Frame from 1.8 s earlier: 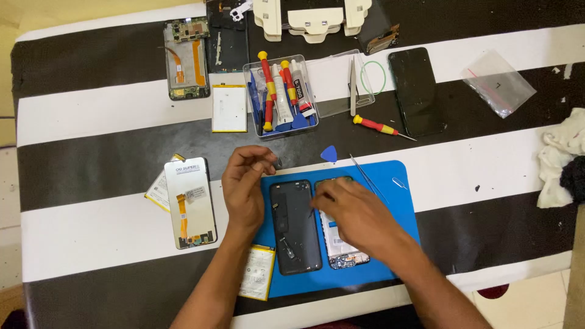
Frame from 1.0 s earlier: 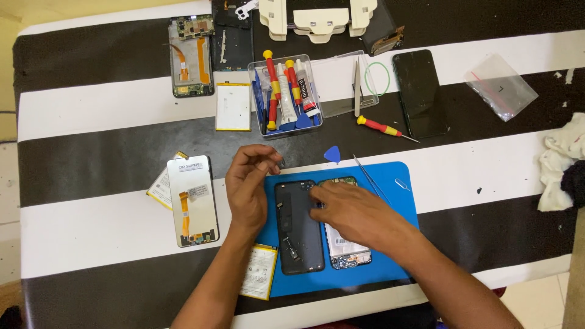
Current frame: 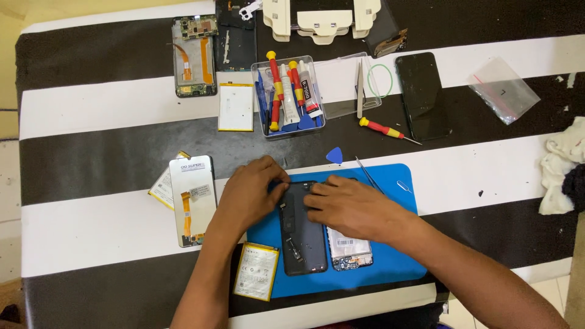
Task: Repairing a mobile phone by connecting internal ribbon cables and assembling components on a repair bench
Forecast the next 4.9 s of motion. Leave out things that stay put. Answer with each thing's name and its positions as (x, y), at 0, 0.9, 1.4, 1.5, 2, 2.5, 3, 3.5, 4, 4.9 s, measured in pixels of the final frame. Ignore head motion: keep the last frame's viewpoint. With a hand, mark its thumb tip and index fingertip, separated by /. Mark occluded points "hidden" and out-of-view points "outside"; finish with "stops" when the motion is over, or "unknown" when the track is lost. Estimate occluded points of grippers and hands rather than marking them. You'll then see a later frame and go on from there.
right hand: (312, 216)/(318, 218) (311, 202)/(311, 206) (313, 202)/(307, 200) (318, 200)/(310, 203) (328, 192)/(317, 194) (329, 192)/(321, 191) (330, 197)/(318, 199) (331, 190)/(315, 187) (336, 189)/(318, 188) (341, 196)/(323, 198)

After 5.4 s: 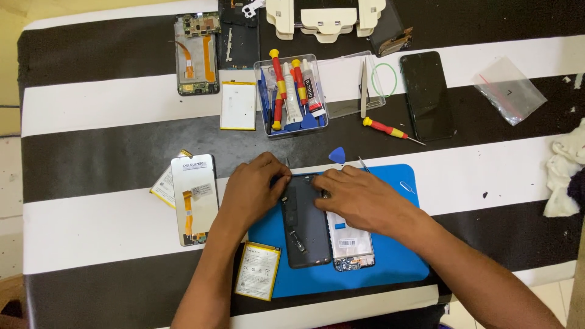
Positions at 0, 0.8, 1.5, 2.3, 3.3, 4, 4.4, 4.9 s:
right hand: (333, 200)/(323, 205) (322, 208)/(317, 209) (325, 199)/(318, 204) (317, 207)/(321, 208) stops

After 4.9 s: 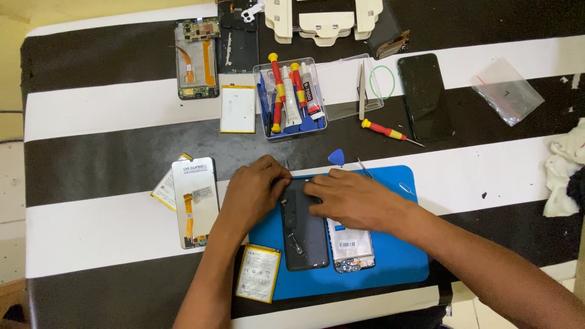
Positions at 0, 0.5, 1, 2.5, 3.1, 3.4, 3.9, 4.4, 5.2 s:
right hand: (314, 208)/(315, 211) (318, 202)/(315, 205) (317, 200)/(313, 200) (321, 207)/(315, 208) (322, 205)/(317, 205) (318, 211)/(318, 209) (322, 213)/(317, 211) (320, 204)/(319, 204) (360, 190)/(354, 181)

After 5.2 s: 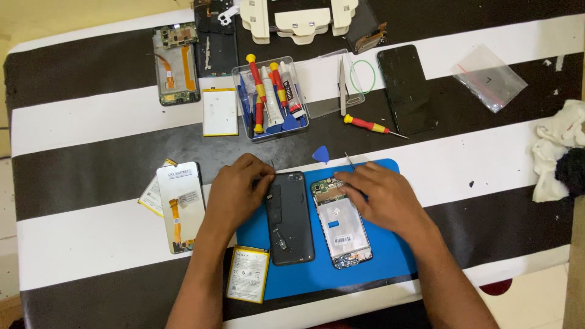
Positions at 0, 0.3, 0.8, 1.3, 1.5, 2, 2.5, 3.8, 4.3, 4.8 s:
metal tweezers: (350, 161) (350, 161) hidden hidden hidden (341, 158) (342, 161) (358, 168) (357, 164) (364, 168)
left hand: (272, 176)/(272, 174) (277, 172)/(279, 170) (302, 204)/(316, 196) (256, 174)/(274, 163) (234, 164)/(251, 160) (242, 166)/(251, 175) (240, 166)/(255, 170) (248, 168)/(259, 167) (237, 157)/(243, 151) (233, 157)/(237, 147)
right hand: (342, 186)/(336, 178) (333, 193)/(331, 178) (329, 193)/(326, 183) (331, 193)/(328, 179) (340, 182)/(338, 167) (341, 163)/(354, 167) (346, 167)/(354, 166) (353, 151)/(354, 148) (351, 153)/(351, 142) (304, 194)/(301, 183)

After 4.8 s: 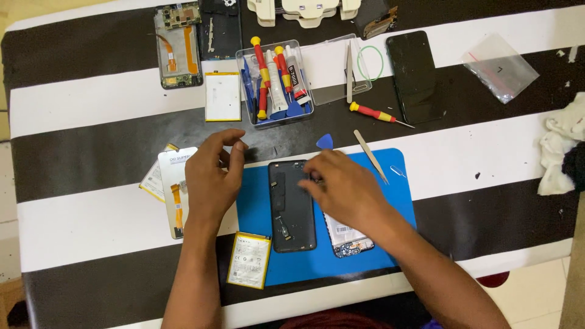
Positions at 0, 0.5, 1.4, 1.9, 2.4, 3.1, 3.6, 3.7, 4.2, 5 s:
black phone back cover: (292, 206) (292, 206) (292, 206) (292, 206) (292, 206) (292, 207) (286, 185) (284, 178) (285, 171) (285, 171)
small black speaker module: (279, 194) (281, 194) (301, 179) (294, 173) (294, 180) (371, 200) (377, 229) (371, 232) (366, 206) (362, 175)
left hand: (238, 142)/(242, 132) (237, 142)/(242, 133) (245, 146)/(250, 136) (250, 147)/(255, 139) (249, 148)/(255, 139) (311, 251)/(282, 209) (293, 230)/(260, 194) (284, 222)/(256, 191) (327, 221)/(320, 189) (336, 211)/(320, 172)
right hand: (309, 182)/(306, 171) (281, 214)/(279, 173) (343, 188)/(343, 175) (300, 178)/(307, 176) (306, 180)/(305, 182) (377, 201)/(375, 204) (382, 233)/(381, 234) (376, 239)/(377, 237) (373, 212)/(374, 208) (369, 183)/(370, 176)

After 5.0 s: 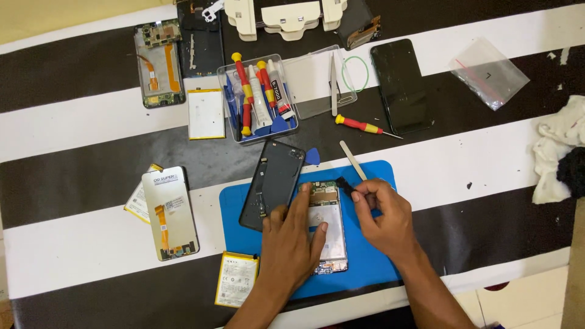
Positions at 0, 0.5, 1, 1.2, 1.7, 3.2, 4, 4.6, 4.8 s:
small black speaker module: (348, 189) (359, 217) (342, 253) (324, 264) (327, 268) (326, 270) (371, 236) (372, 231) (372, 231)
left hand: (324, 227)/(305, 188) (304, 235)/(295, 197) (316, 287)/(318, 261) (315, 283)/(309, 257) (302, 279)/(302, 261) (296, 283)/(302, 267) (236, 279)/(217, 251) (259, 281)/(233, 248) (258, 282)/(228, 249)
right hand: (356, 197)/(357, 190) (369, 225)/(368, 212) (352, 264)/(344, 246) (338, 273)/(327, 255) (342, 280)/(335, 257) (342, 278)/(335, 259) (382, 245)/(379, 228) stops

